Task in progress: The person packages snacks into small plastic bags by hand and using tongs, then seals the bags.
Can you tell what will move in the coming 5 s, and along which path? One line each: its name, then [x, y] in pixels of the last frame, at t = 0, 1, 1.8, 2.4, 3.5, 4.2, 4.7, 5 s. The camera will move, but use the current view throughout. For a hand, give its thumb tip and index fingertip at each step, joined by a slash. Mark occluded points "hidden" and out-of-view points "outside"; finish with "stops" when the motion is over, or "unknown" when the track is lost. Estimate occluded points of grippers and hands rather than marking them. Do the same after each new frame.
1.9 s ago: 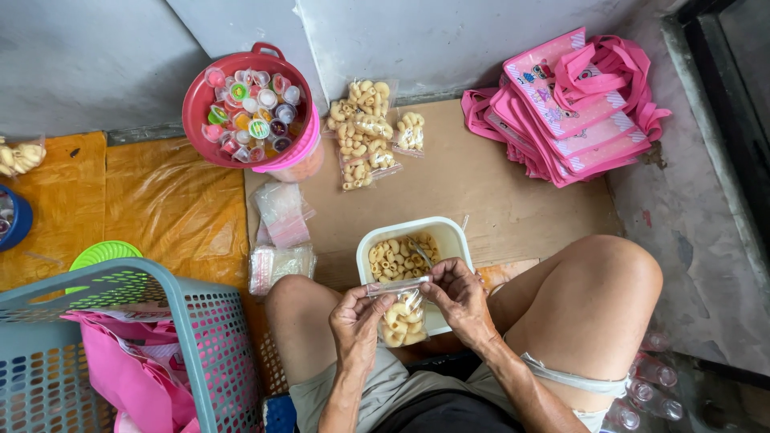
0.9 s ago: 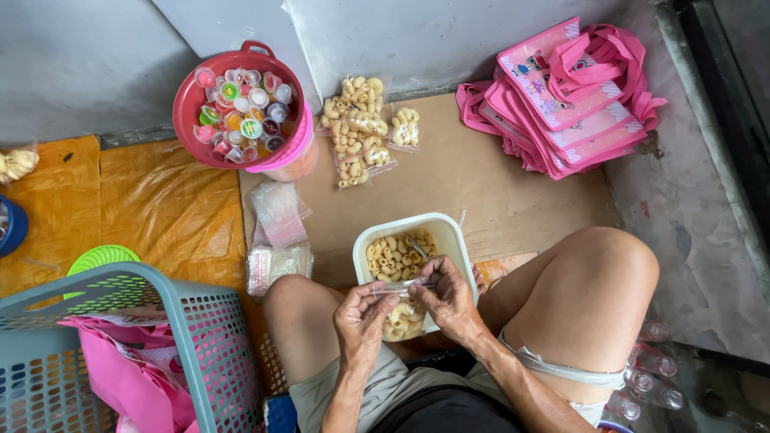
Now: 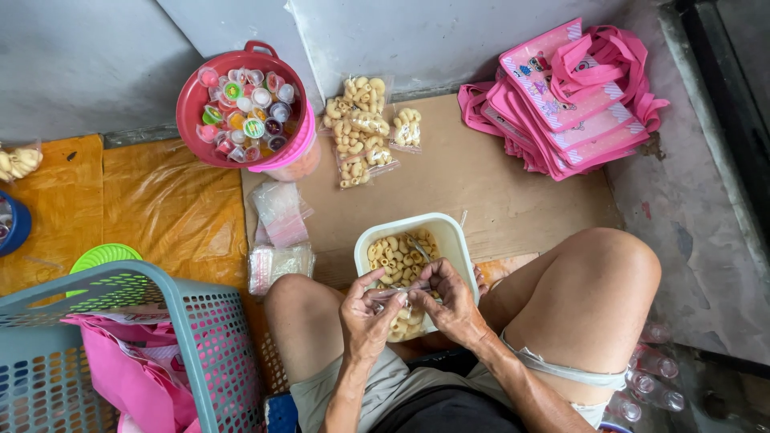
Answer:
small clear bag filled with snacks: [403, 315] [402, 322] [406, 306] [409, 298] [365, 124] stops
metal tongs: [420, 253] [420, 253] [420, 253] [420, 253] [410, 276] [348, 246] [303, 256] [298, 254]
small clear zip bag: hidden hidden hidden hidden hidden [253, 266] [255, 270] [235, 270]
left hand: [405, 298]/[386, 272] [395, 301]/[390, 289] [374, 294]/[364, 282] [321, 277]/[309, 264] [286, 278]/[288, 270] [269, 277]/[270, 273] [260, 276]/[259, 278] [220, 277]/[220, 275]
right hand: [411, 293]/[422, 283] [403, 300]/[410, 295] [425, 280]/[438, 276] [385, 294]/[382, 287] [419, 296]/[422, 281] [372, 270]/[368, 240] [312, 254]/[315, 244] [309, 260]/[316, 248]

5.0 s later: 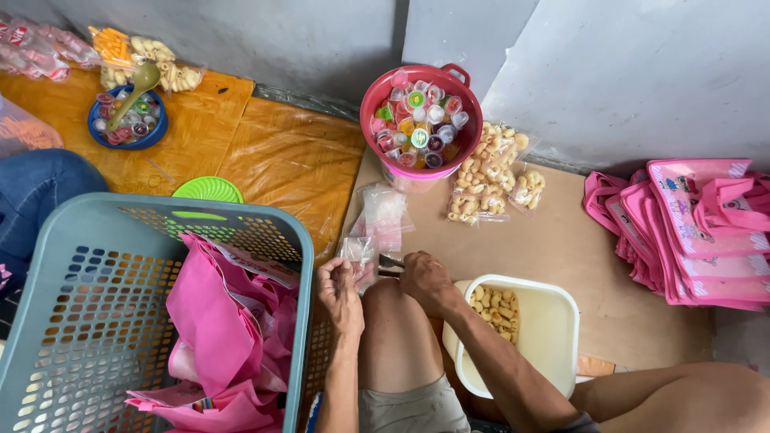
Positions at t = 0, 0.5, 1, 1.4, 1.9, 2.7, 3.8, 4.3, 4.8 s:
metal tongs: [397, 267] [506, 330] [515, 355] [553, 368] [538, 386] [523, 357] [554, 363] [501, 316] [529, 338]
small clear zip bag: [359, 261] [426, 288] [463, 308] [466, 303] [470, 321] [496, 338] [444, 324] [456, 313] [442, 314]
left hand: [345, 263]/[342, 260] [406, 282]/[411, 268] [409, 300]/[443, 285] [477, 318]/[466, 312] [481, 315]/[471, 315] [546, 381]/[504, 345] [459, 307]/[450, 300] [468, 295]/[466, 294] [447, 290]/[445, 289]
right hand: [404, 277]/[415, 268] [538, 362]/[518, 346] [548, 403]/[535, 380] [585, 422]/[571, 384] [563, 432]/[551, 401] [540, 396]/[539, 366] [571, 400]/[578, 364] [510, 334]/[516, 336] [546, 362]/[536, 353]

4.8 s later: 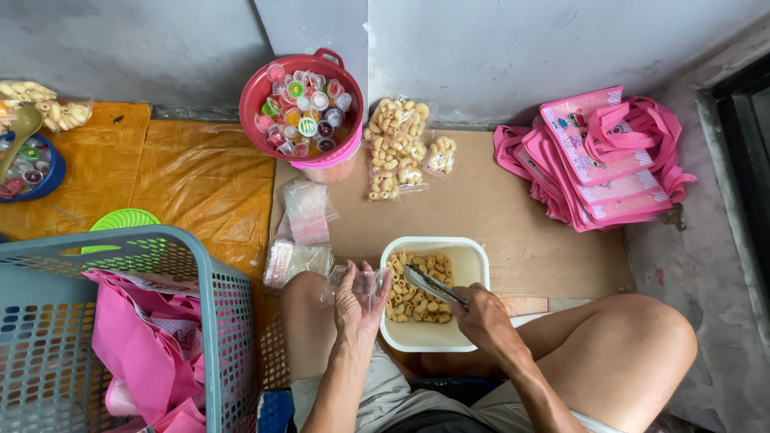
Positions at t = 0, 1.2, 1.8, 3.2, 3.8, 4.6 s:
metal tongs: [438, 289] [416, 279] [420, 310] [417, 289] [429, 303] [451, 305]
small clear zip bag: [355, 286] [351, 294] [363, 282] [349, 289] [355, 277] [375, 275]
left hand: [354, 262]/[354, 262] [345, 270]/[349, 273] [366, 264]/[368, 263] [349, 270]/[352, 269] [350, 256]/[357, 259] [376, 252]/[375, 253]
right hand: [454, 307]/[447, 301] [427, 304]/[432, 298] [457, 339]/[443, 308] [437, 301]/[433, 300] [460, 329]/[449, 302] [484, 336]/[475, 305]

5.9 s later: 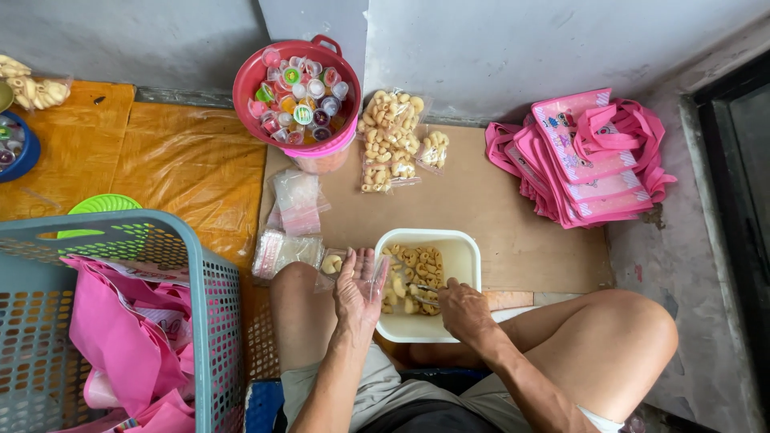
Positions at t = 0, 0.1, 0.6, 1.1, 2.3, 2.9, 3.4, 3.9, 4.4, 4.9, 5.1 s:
metal tongs: [430, 295] [437, 293] [449, 300] [428, 296] [412, 302] [426, 299] [427, 309] [423, 304] [440, 275] [420, 273] [421, 278]
small clear zip bag: [351, 272] [351, 271] [356, 265] [371, 271] [345, 269] [364, 267] [367, 265] [363, 265] [342, 266] stops
left hand: [353, 251]/[353, 249] [353, 249]/[353, 247] [354, 245]/[356, 249] [377, 255]/[387, 247] [348, 255]/[347, 257] [373, 255]/[374, 254] [378, 261]/[374, 241] [370, 258]/[375, 246] [338, 254]/[348, 252] stops
right hand: [453, 307]/[451, 307] [463, 306]/[459, 304] [491, 328]/[477, 297] [450, 325]/[449, 290] [425, 314]/[430, 308] [448, 318]/[436, 294] [442, 331]/[437, 297] [437, 328]/[435, 295] [462, 282]/[457, 280] [441, 288]/[438, 284] [442, 291]/[438, 290]

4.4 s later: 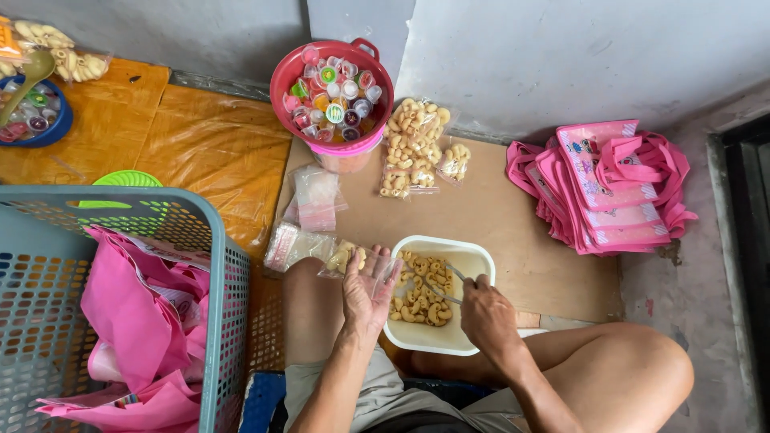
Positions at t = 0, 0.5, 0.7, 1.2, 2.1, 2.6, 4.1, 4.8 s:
metal tongs: [454, 285] [431, 281] [431, 286] [464, 295] [448, 310] [448, 313] [446, 288] [451, 291]
small clear zip bag: [359, 265] [358, 267] [358, 268] [362, 264] [379, 261] [376, 264] [364, 265] [364, 265]
left hand: [356, 252]/[366, 252] [358, 253]/[362, 251] [359, 252]/[363, 253] [359, 249]/[371, 247] [394, 257]/[391, 238] [336, 266]/[387, 242] [351, 252]/[368, 245] [352, 253]/[368, 246]
right hand: [476, 294]/[470, 292] [451, 299]/[448, 295] [452, 301]/[448, 300] [491, 322]/[481, 297] [471, 341]/[467, 307] [472, 345]/[467, 310] [454, 309]/[458, 306] [479, 310]/[476, 303]

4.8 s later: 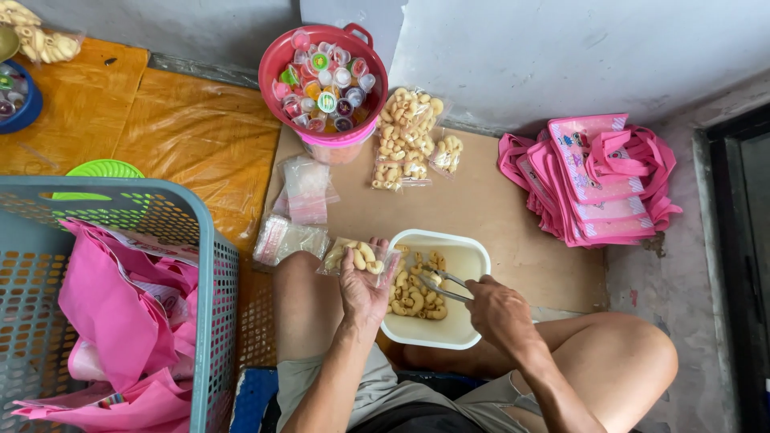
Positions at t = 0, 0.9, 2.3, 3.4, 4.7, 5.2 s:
metal tongs: [448, 285] [445, 300] [445, 310] [448, 306] [432, 303] [441, 302]
small clear zip bag: [360, 260] [380, 257] [371, 260] [368, 262] [351, 262] [352, 263]
left hand: [348, 247]/[364, 240] [378, 244]/[391, 238] [389, 259]/[387, 247] [377, 256]/[379, 248] [370, 256]/[375, 246] [367, 258]/[373, 247]
right hand: [476, 304]/[473, 297] [469, 336]/[465, 303] [473, 344]/[468, 313] [477, 346]/[474, 310] [453, 316]/[454, 318] [466, 315]/[468, 328]

